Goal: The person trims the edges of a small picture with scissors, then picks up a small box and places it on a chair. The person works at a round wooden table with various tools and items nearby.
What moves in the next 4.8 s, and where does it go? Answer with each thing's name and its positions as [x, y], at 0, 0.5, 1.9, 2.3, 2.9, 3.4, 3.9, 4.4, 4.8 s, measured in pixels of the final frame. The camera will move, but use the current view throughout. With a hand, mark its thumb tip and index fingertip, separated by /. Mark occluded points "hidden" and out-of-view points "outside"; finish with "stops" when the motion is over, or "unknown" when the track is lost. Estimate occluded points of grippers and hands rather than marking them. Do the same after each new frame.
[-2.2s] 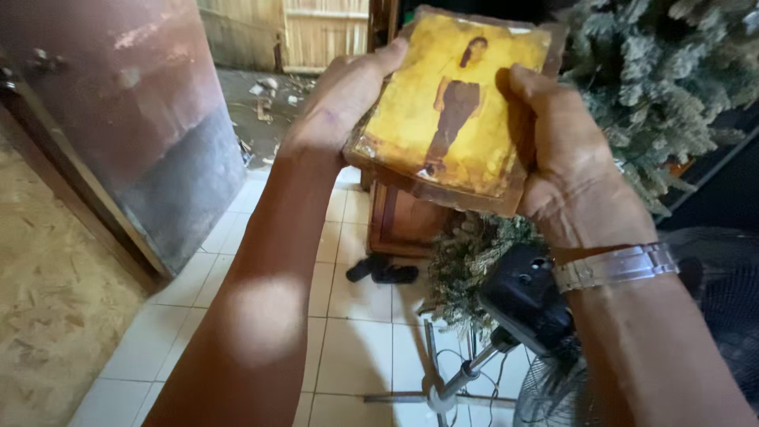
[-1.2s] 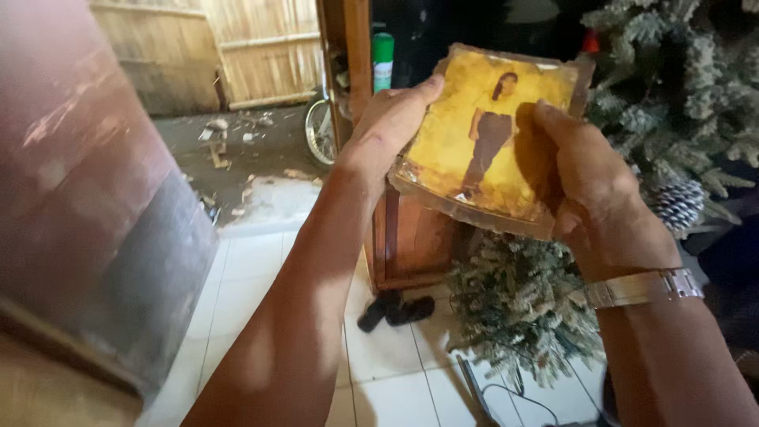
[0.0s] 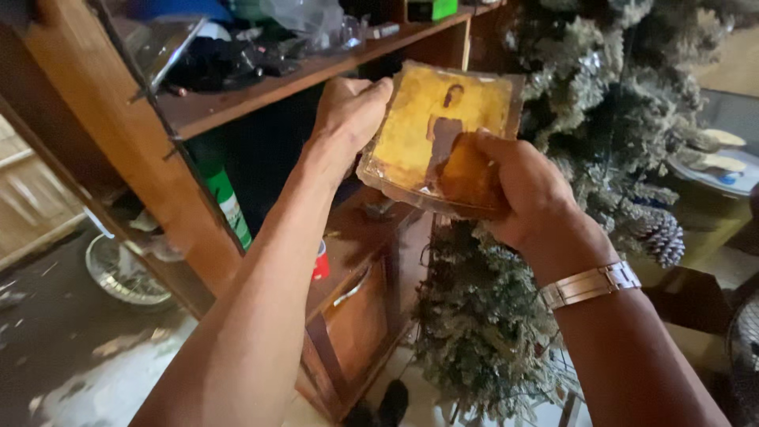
laminated yellowed photo: [445, 139] [450, 50] [430, 34] [455, 45] [525, 137] [694, 411] outside outside outside
small red, white and blue box: hidden hidden hidden hidden [576, 5] [755, 270] outside outside hidden
left hand: [388, 81]/[391, 107] [391, 2]/outside outside outside outside [757, 275]/outside outside outside unknown
right hand: [485, 126]/[460, 135] [491, 36]/[474, 46] [466, 30]/[450, 39] [498, 44]/[482, 52] [576, 150]/[556, 152] outside outside outside unknown

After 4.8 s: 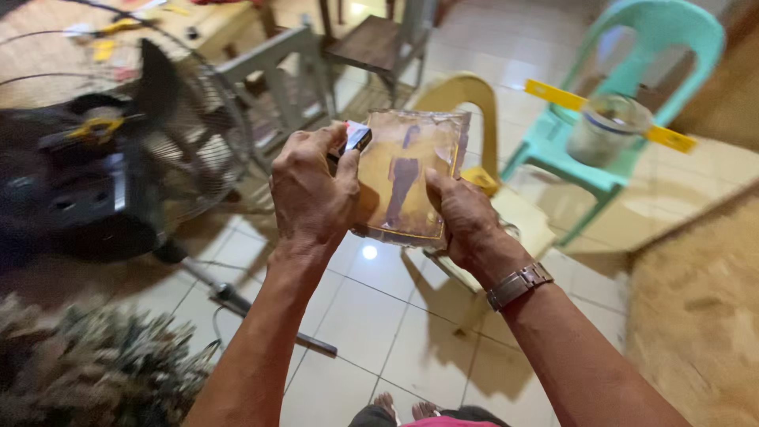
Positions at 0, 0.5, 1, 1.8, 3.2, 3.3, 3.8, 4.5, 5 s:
laminated yellowed photo: [406, 176] [544, 140] [597, 58] [556, 47] [518, 118] [515, 121] [511, 128] [499, 123] [481, 131]
small red, white and blue box: [355, 138] [462, 130] [497, 91] [473, 43] [479, 72] [482, 74] [484, 85] [477, 101] [463, 110]
left hand: [353, 152]/[345, 125] [460, 144]/[449, 110] [496, 102]/[486, 79] [470, 52]/[466, 38] [477, 80]/[476, 65] [479, 83]/[478, 69] [482, 93]/[481, 78] [475, 106]/[474, 92] [463, 119]/[458, 103]
right hand: [433, 172]/[422, 179] [525, 175]/[512, 184] [553, 136]/[534, 142] [566, 113]/[560, 114] [516, 171]/[516, 174] [512, 173]/[512, 178] [502, 179]/[503, 183] [490, 175]/[489, 176] [476, 182]/[474, 184]

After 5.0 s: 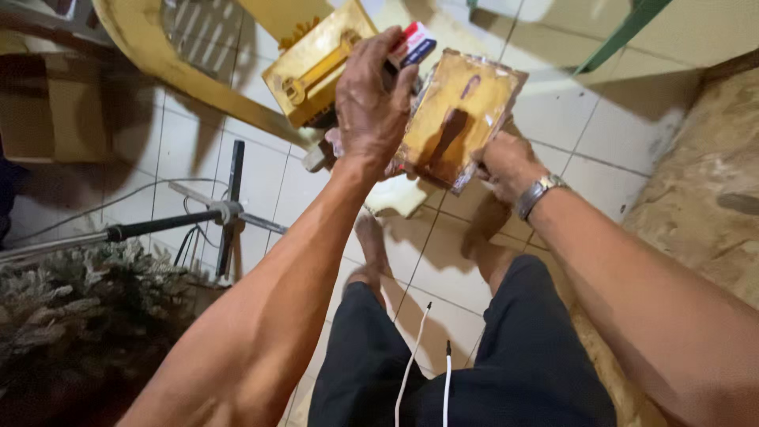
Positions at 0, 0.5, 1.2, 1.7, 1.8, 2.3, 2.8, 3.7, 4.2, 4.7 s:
laminated yellowed photo: [459, 120] [431, 108] [502, 243] stops
small red, white and blue box: [413, 45] [420, 72] [428, 103] [464, 135] [484, 146] [606, 196] [681, 210] [607, 188] [611, 169] [636, 168]
left hand: [417, 68]/[396, 28] [415, 68]/[399, 72] [424, 124]/[413, 93] [462, 164]/[445, 117] [486, 175]/[473, 120] [629, 253]/[631, 170] [707, 287]/[717, 231] [590, 235]/[585, 196] [562, 207]/[573, 173] [592, 223]/[601, 178]
right hand: [473, 146]/[469, 147] [463, 124]/[463, 119] [489, 134]/[501, 122] [481, 107]/[455, 128] [499, 113]/[473, 129] [625, 123]/[588, 144] [710, 121]/[651, 139] [650, 119]/[606, 136] [680, 88]/[592, 116] [726, 69]/[623, 101]

